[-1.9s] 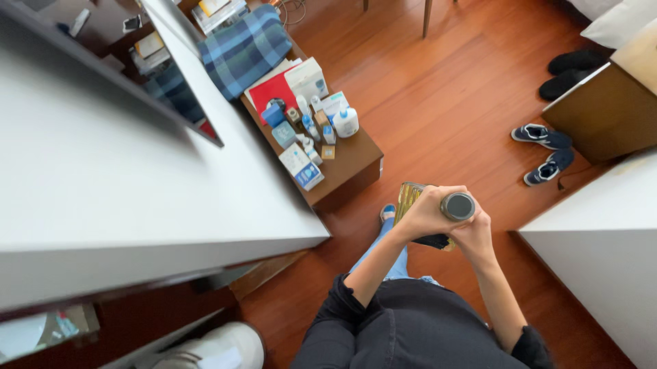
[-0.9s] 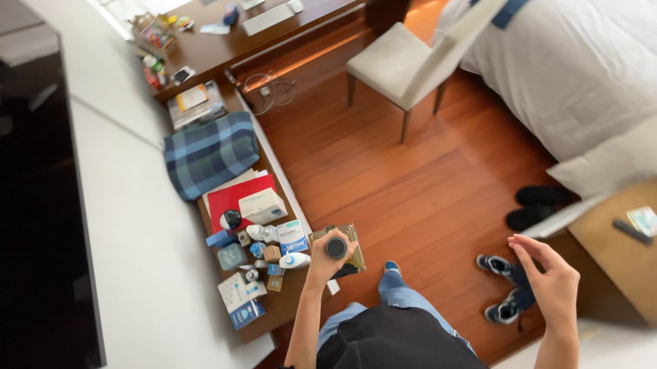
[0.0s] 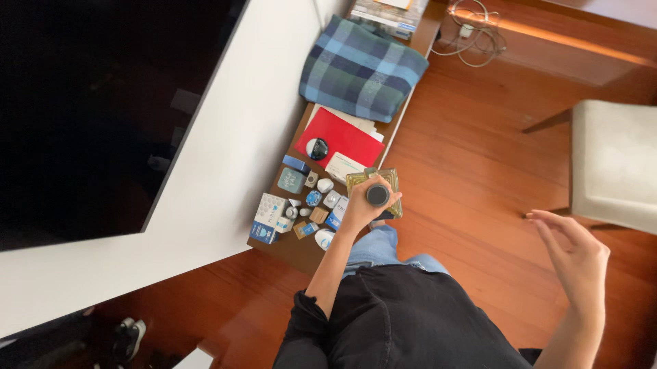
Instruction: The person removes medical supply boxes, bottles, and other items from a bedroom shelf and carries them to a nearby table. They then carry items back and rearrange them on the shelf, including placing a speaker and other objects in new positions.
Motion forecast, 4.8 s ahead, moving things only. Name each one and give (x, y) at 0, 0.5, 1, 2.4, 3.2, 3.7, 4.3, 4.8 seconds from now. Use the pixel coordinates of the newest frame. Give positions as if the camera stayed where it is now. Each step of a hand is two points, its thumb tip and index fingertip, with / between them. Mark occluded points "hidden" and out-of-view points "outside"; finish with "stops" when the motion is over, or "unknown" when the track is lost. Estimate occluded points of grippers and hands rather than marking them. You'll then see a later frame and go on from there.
square glass bottle of amber liquid with dark cap: (374, 194) (363, 137) (348, 118) (330, 122) (330, 122) hidden hidden hidden
left hand: (399, 194)/(388, 194) (380, 112)/(368, 116) (353, 82)/(345, 88) (383, 137)/(382, 134) outside outside outside outside
right hand: (538, 222)/(536, 215) (463, 87)/(457, 83) (414, 29)/(406, 28) (419, 71)/(407, 66) (282, 324)/(270, 325) (190, 367)/(180, 367) outside outside

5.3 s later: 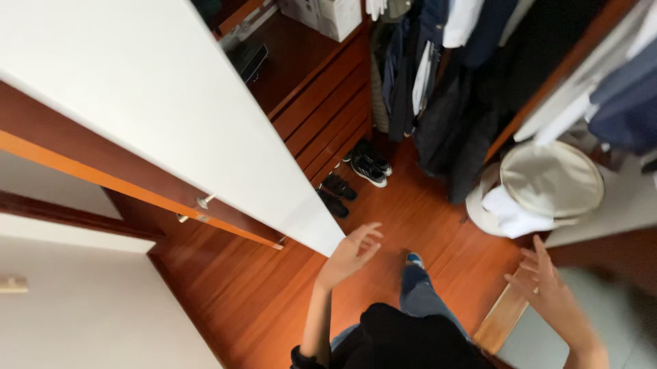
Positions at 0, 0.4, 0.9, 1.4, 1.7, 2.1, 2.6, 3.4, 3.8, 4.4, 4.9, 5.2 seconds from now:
white Accu-Chek box: (338, 16) (338, 16) (338, 16) (338, 16) (338, 16) (338, 16) (338, 16) (323, 36) (325, 47) (334, 63) (352, 142) (356, 213)
left hand: (378, 245)/(379, 223) (398, 176)/(393, 156) (363, 138)/(357, 124) (326, 123)/(317, 112) (321, 130)/(309, 122) (347, 82)/(325, 67) (337, 33)/(328, 7) (318, 42)/(314, 54) (319, 59)/(307, 68) (348, 79)/(296, 68) (377, 172)/(327, 183) (413, 225)/(351, 280)
right hand: (510, 280)/(539, 235) (506, 183)/(516, 145) (444, 134)/(439, 102) (397, 92)/(387, 78) (385, 87)/(374, 77) (378, 55)/(366, 40) (356, 12)/outside (340, 37)/(331, 5) (348, 46)/(333, 26) (367, 56)/(361, 53) (375, 91)/(348, 71) (388, 174)/(342, 167)

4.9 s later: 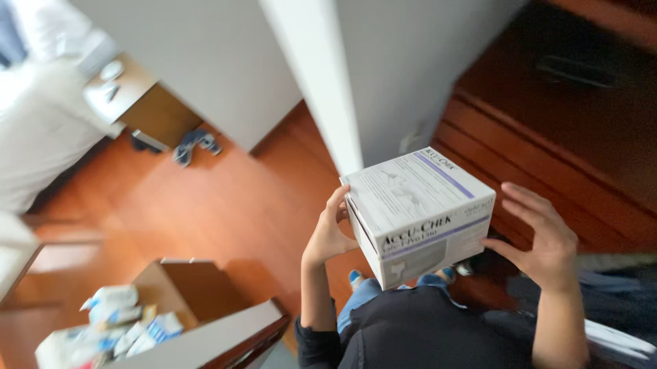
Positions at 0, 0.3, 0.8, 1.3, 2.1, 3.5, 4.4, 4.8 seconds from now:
white Accu-Chek box: (419, 215) (324, 216) (215, 236) (147, 250) (80, 229) outside outside outside
left hand: (373, 241)/(349, 183) (297, 267)/(250, 203) (211, 285)/(161, 268) (156, 271)/(103, 289) (83, 249)/(36, 268) outside outside outside
right hand: (481, 244)/(500, 204) (361, 251)/(353, 196) (276, 234)/(258, 206) (226, 163)/(210, 142) (92, 205)/(68, 196) outside outside outside

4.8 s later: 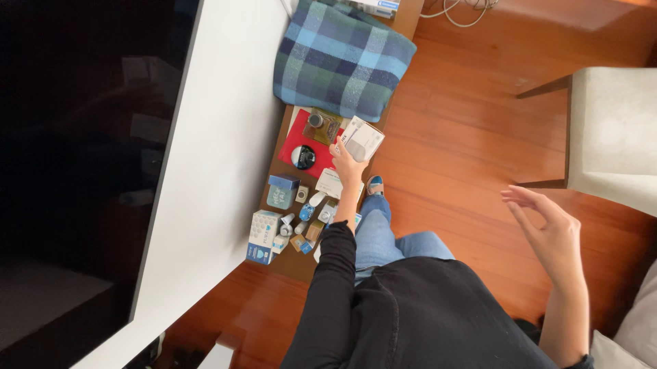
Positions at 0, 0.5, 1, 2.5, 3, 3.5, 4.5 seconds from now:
white Accu-Chek box: (360, 140) (349, 145) (340, 148) (340, 148) (340, 148) hidden hidden
left hand: (371, 157)/(334, 126) (358, 157)/(326, 128) (398, 181)/(405, 169) outside outside outside outside
right hand: (512, 205)/(513, 188) (497, 159)/(495, 143) (520, 156)/(514, 140) (347, 336)/(340, 327) outside outside outside

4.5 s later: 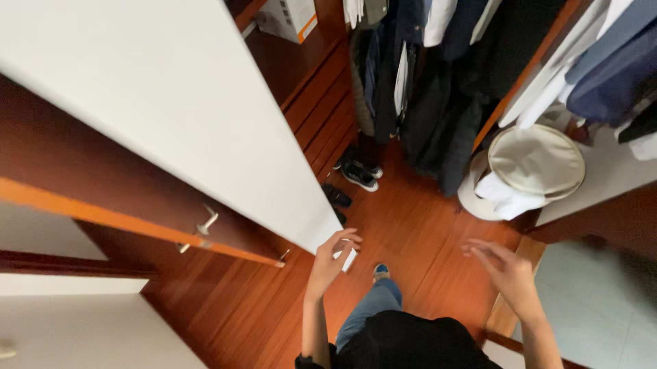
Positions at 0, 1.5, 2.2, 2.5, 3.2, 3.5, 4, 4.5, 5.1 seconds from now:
open orange, black and white shoebox with supplies: (288, 18) (288, 18) (300, 16) (298, 23) (316, 6) (316, 7) (317, 4) (322, 4) (329, 7)
left hand: (351, 244)/(356, 229) (342, 74)/(325, 66) (303, 14)/(278, 11) (293, 13)/(284, 14) (325, 63)/(304, 56) (323, 67)/(305, 63) (281, 36)/(269, 42) (262, 24)/(262, 25) (311, 54)/(309, 59)
right hand: (474, 252)/(471, 240) (363, 38)/(356, 19) outside (297, 7)/(296, 4) (332, 8)/outside outside outside outside outside

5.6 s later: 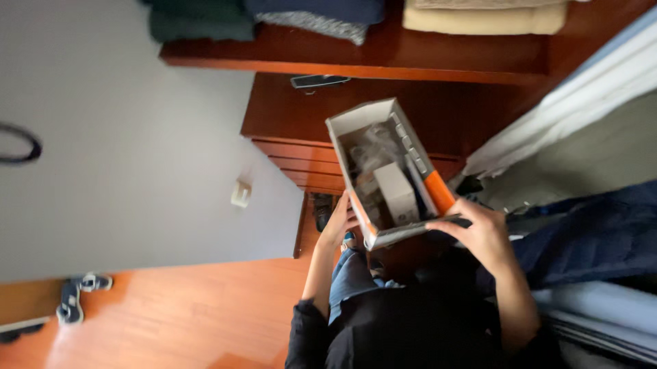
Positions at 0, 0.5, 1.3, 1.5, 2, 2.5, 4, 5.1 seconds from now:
open orange, black and white shoebox with supplies: (390, 174) (300, 237) outside outside outside outside outside hidden
left hand: (345, 189)/(361, 192) (279, 262)/(303, 254) outside outside outside outside outside outside
right hand: (432, 223)/(451, 217) (343, 268)/(354, 255) outside outside outside outside outside outside

